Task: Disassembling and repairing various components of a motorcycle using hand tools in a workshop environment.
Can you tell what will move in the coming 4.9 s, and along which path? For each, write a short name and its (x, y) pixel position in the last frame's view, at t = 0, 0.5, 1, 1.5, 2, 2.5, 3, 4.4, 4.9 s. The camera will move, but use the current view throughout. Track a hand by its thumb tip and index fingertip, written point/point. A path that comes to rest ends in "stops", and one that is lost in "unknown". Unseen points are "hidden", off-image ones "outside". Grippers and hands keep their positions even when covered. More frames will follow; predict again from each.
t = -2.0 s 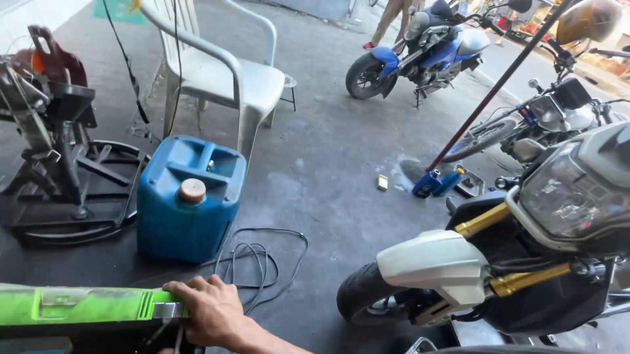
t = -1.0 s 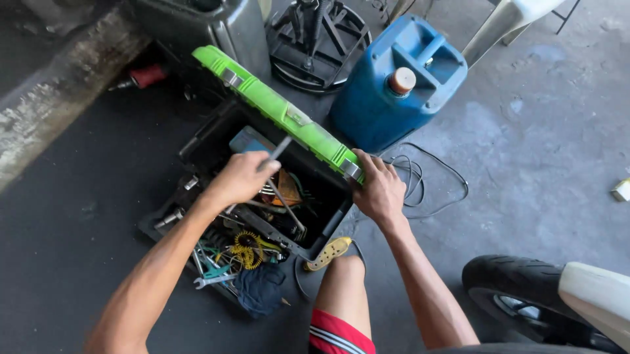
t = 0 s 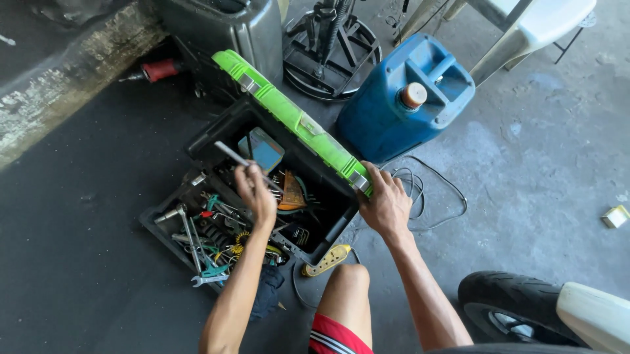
green toolbox lid: (295, 120) (275, 154) (271, 167) (271, 167) (271, 167) hidden hidden hidden hidden
metal T-handle socket wrench: (250, 167) (166, 253) (233, 292) outside outside outside outside outside outside
left hand: (254, 166)/(255, 164) (167, 263)/(168, 252) (230, 313)/(234, 309) (437, 339)/(450, 336) outside outside outside outside outside
right hand: (358, 194)/(364, 161) (311, 235)/(310, 206) (314, 266)/(318, 236) outside outside outside outside outside outside

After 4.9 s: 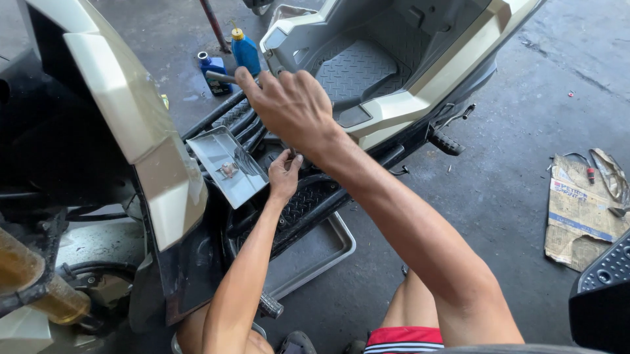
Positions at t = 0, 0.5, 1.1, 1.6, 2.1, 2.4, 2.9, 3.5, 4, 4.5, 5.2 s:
metal T-handle socket wrench: (282, 118) (256, 88) (248, 103) (263, 113) (298, 122) (291, 122) (289, 130) (279, 108) (280, 114) (300, 119) (262, 117)
left hand: (300, 156)/(302, 152) (187, 74)/(206, 55) (185, 116)/(213, 127) (258, 162)/(276, 156) (339, 142)/(341, 120) (335, 142)/(312, 128) (317, 64)/(317, 67) (236, 61)/(227, 50) (234, 64)/(246, 55) (340, 104)/(334, 108) (223, 72)/(217, 35)
right hand: (261, 87)/(246, 62) (251, 78)/(246, 76) (232, 114)/(259, 104) (246, 98)/(256, 100) (277, 81)/(262, 60) (286, 83)/(277, 63) (278, 98)/(273, 96) (268, 97)/(286, 98) (266, 81)/(266, 73) (270, 86)/(249, 81) (247, 83)/(252, 76)

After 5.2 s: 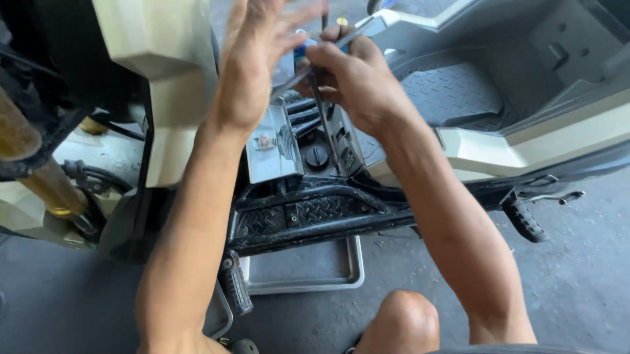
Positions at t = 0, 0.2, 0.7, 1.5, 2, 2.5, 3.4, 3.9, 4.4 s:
metal T-handle socket wrench: (317, 93) (349, 75) (344, 84) (331, 99) (347, 101) (337, 109) (343, 101) (342, 83) (310, 70)
left hand: (284, 0)/outside (274, 71)/(254, 41) (344, 149)/(346, 140) (336, 153)/(341, 149) (344, 156)/(344, 148) (341, 156)/(339, 161) (342, 154)/(343, 154) (301, 19)/outside (262, 60)/(274, 61)
right hand: (317, 46)/(326, 43) (370, 9)/(386, 4) (324, 54)/(310, 24) (283, 64)/(300, 69) (294, 58)/(337, 79) (338, 39)/(320, 61) (344, 37)/(304, 65) (347, 50)/(327, 64) (302, 54)/(322, 62)

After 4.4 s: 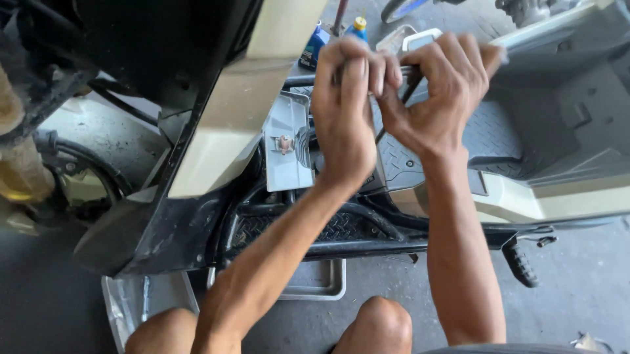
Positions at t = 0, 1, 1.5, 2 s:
metal T-handle socket wrench: (407, 93) (414, 101) (413, 120) (368, 107)
left hand: (366, 75)/(379, 78) (454, 122)/(475, 89) (373, 167)/(384, 155) (351, 171)/(356, 171)
right hand: (394, 71)/(407, 82) (430, 72)/(393, 68) (431, 87)/(392, 66) (325, 123)/(355, 79)

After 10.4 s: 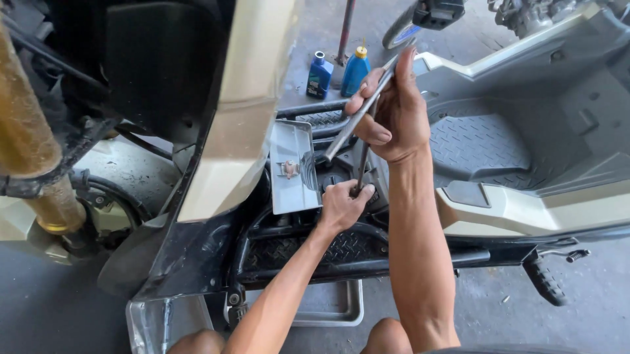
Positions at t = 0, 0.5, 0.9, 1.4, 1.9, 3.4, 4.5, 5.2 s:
metal T-handle socket wrench: (368, 133) (383, 122) (379, 116) (375, 124) (376, 126) (368, 124) (374, 117) (350, 137)
left hand: (371, 185)/(362, 203) (370, 185)/(354, 203) (370, 185)/(371, 189) (376, 185)/(373, 185) (373, 187)/(371, 184) (368, 187)/(351, 205) (371, 190)/(369, 189) (364, 192)/(358, 188)
right hand: (410, 56)/(363, 90) (374, 93)/(412, 64) (432, 55)/(373, 80) (360, 82)/(365, 102) (408, 97)/(396, 73) (376, 96)/(396, 69) (373, 111)/(379, 108) (353, 166)/(347, 164)

